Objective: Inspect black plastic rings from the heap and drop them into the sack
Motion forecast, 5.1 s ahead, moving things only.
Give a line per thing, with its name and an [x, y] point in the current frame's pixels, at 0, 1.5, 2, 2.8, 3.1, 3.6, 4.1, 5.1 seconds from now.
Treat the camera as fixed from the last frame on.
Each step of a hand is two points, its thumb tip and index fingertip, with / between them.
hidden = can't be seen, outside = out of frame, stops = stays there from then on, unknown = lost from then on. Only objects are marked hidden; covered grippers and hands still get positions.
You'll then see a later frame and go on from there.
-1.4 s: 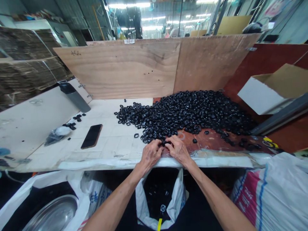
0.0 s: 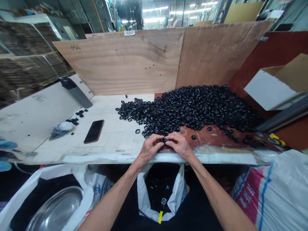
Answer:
black plastic ring: [164, 141] [164, 142] [163, 141] [164, 142] [165, 147] [162, 157] hidden hidden
left hand: [163, 143]/[165, 138] [164, 145]/[165, 141] [163, 144]/[164, 140] [165, 145]/[165, 141] [165, 151]/[166, 146] [161, 160]/[163, 155] [161, 154]/[161, 152] [164, 144]/[163, 138]
right hand: [168, 141]/[166, 139] [167, 142]/[164, 142] [166, 144]/[167, 144] [167, 143]/[165, 143] [168, 149]/[167, 150] [167, 156]/[167, 159] [186, 146]/[188, 143] [167, 142]/[165, 139]

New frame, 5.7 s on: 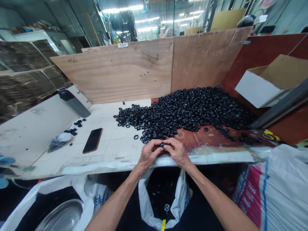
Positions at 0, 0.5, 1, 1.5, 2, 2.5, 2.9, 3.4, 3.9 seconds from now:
left hand: [162, 148]/[162, 144] [163, 148]/[163, 144] [162, 149]/[163, 145] [162, 149]/[162, 145] [162, 149]/[163, 145] [161, 148]/[162, 144] [163, 149]/[163, 145] [162, 149]/[163, 145] [155, 152]/[154, 149]
right hand: [166, 145]/[163, 144] [166, 145]/[163, 145] [166, 145]/[161, 143] [165, 144]/[161, 146] [165, 144]/[165, 149] [163, 148]/[165, 150] [166, 145]/[164, 147] [165, 148]/[163, 147] [166, 144]/[166, 143]

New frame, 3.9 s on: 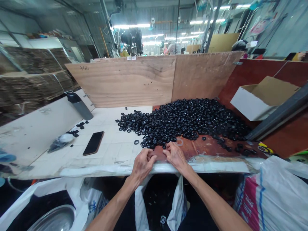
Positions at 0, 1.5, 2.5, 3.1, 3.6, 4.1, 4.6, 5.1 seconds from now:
left hand: [154, 157]/[154, 155] [157, 155]/[157, 151] [156, 155]/[156, 151] [157, 156]/[158, 153] [158, 152]/[158, 149] stops
right hand: [165, 150]/[166, 149] [161, 153]/[159, 151] [159, 155]/[162, 161] [160, 155]/[158, 154] [164, 145]/[163, 143] [163, 148]/[161, 146] [161, 150]/[160, 147] [161, 149]/[158, 149]

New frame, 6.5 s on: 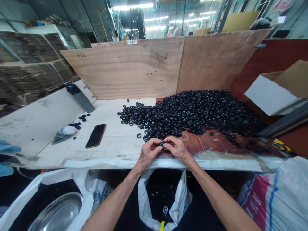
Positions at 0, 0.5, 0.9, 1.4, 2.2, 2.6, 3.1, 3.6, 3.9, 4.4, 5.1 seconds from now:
left hand: [162, 147]/[161, 143] [163, 147]/[162, 145] [162, 147]/[161, 144] [162, 146]/[161, 143] [162, 147]/[161, 143] [162, 147]/[162, 144] [161, 147]/[162, 144] [160, 146]/[161, 143] [161, 153]/[162, 149] [154, 148]/[154, 147] [159, 145]/[158, 141]
right hand: [165, 145]/[163, 143] [164, 144]/[164, 145] [164, 146]/[163, 145] [165, 146]/[163, 142] [164, 146]/[161, 143] [165, 145]/[163, 141] [164, 144]/[166, 149] [164, 145]/[164, 146] [164, 151]/[164, 151] [171, 142]/[170, 141] [167, 139]/[167, 139]

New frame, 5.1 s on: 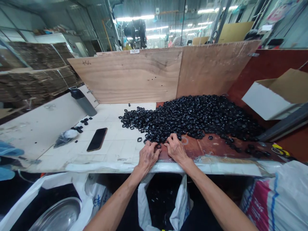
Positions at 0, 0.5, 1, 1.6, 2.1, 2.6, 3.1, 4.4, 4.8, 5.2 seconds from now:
right hand: [167, 143]/[166, 143] [164, 148]/[163, 145] [163, 148]/[161, 145] [163, 149]/[161, 147] [163, 150]/[160, 145] [164, 149]/[164, 150] [162, 149]/[162, 147] [164, 149]/[162, 146] [163, 148]/[161, 145] [162, 148]/[165, 155]

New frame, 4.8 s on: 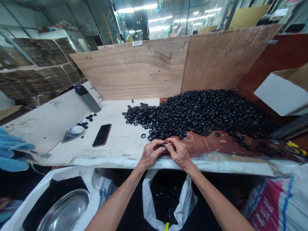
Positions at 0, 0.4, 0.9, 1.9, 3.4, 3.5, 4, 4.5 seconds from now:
black plastic ring: [165, 145] [164, 145] [163, 145] [168, 181] hidden hidden hidden hidden
left hand: [165, 148]/[166, 144] [164, 148]/[165, 143] [164, 147]/[165, 143] [164, 184]/[169, 180] unknown
right hand: [167, 145]/[165, 142] [167, 144]/[170, 152] [167, 145]/[168, 150] [170, 178]/[172, 187] [202, 206]/[204, 190] [196, 204]/[203, 188] [210, 212]/[208, 195] [209, 209]/[207, 208]

